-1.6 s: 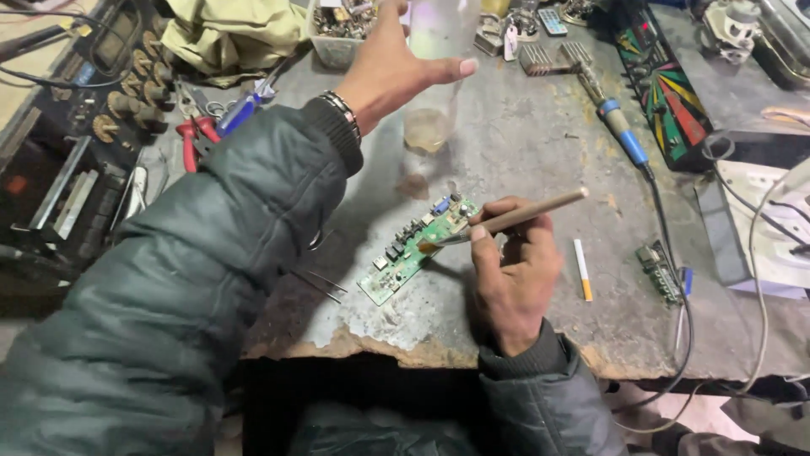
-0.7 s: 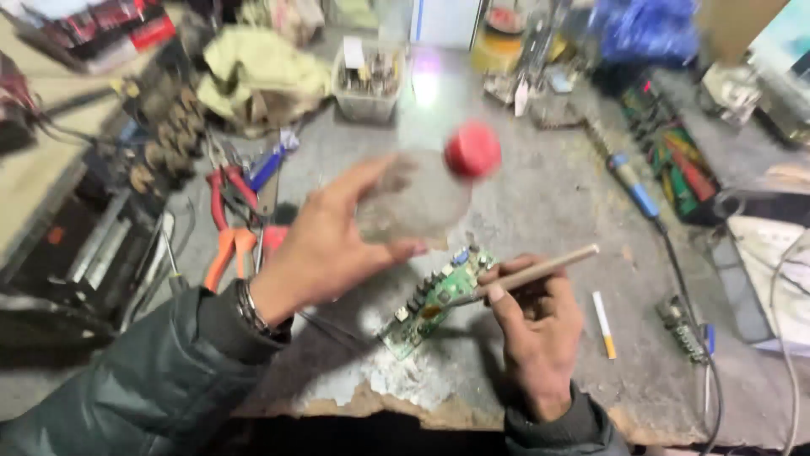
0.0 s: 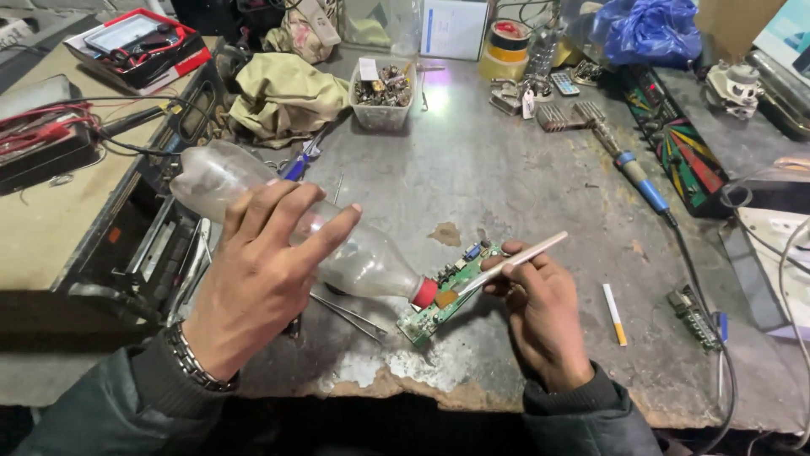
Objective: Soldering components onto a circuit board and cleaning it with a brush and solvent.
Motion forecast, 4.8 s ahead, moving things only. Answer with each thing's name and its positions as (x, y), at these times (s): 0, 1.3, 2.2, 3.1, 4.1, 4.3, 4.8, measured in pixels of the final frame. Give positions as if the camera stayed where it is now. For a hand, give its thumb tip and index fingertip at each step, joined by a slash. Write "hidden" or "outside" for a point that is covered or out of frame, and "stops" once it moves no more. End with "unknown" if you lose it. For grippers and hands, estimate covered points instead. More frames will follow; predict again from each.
clear plastic bottle with red cap: (310, 234) (312, 231) (383, 128) (400, 176) stops
wooden-handled paintbrush: (502, 267) (492, 273) (500, 280) (546, 279) (513, 300) (512, 305) (490, 307)
left hand: (291, 245)/(352, 212) (291, 236)/(357, 219) (428, 105)/(399, 74) (386, 308)/(448, 304) (429, 317)/(445, 288) stops
right hand: (506, 267)/(505, 250) (494, 274)/(498, 260) (479, 286)/(491, 268) (527, 279)/(545, 265) (490, 307)/(501, 292) (486, 311)/(497, 299) (470, 320)/(469, 306)

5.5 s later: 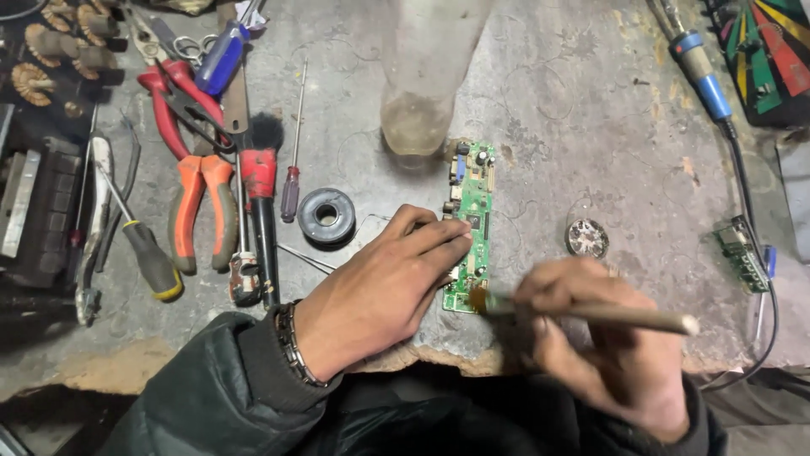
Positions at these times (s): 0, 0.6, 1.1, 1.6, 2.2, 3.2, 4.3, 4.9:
wooden-handled paintbrush: (580, 312) (549, 274) (573, 277) (565, 281) (571, 279) (548, 305) (571, 289) (559, 283)
left hand: (447, 273)/(471, 239) (420, 269)/(470, 235) (425, 268)/(469, 236) (442, 267)/(474, 237) (448, 267)/(477, 236) (428, 265)/(474, 237) (448, 270)/(474, 234) (448, 274)/(476, 236)
right hand: (529, 319)/(529, 296) (520, 294)/(519, 273) (523, 293)/(534, 272) (511, 297)/(522, 281) (523, 296)/(529, 275) (495, 315)/(497, 302) (518, 298)/(524, 279) (517, 303)/(509, 284)

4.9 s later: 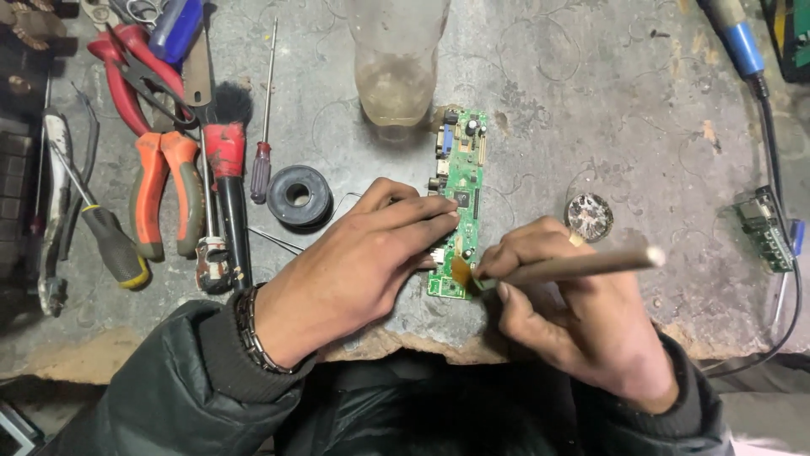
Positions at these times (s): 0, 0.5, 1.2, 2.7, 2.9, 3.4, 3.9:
wooden-handled paintbrush: (552, 269) (543, 263) (549, 281) (545, 274) (581, 266) (551, 270) (550, 272)
right hand: (505, 291)/(497, 270) (490, 273)/(484, 250) (501, 306)/(498, 289) (484, 293)/(487, 270) (496, 276)/(497, 257) (490, 279)/(489, 258) (501, 292)/(498, 267)

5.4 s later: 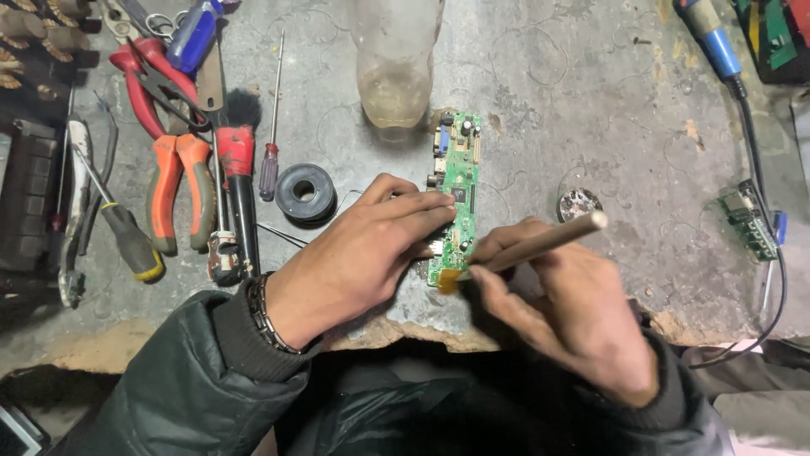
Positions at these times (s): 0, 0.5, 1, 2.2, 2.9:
wooden-handled paintbrush: (521, 251) (537, 242) (532, 262) (534, 264) (535, 280)
left hand: (432, 246)/(462, 208) (430, 244)/(462, 207) (417, 243)/(461, 207) (377, 255)/(457, 204) (412, 246)/(460, 208)
right hand: (481, 274)/(484, 259) (487, 262)/(493, 247) (479, 283)/(485, 269) (476, 267)/(484, 263) (475, 283)/(470, 276)

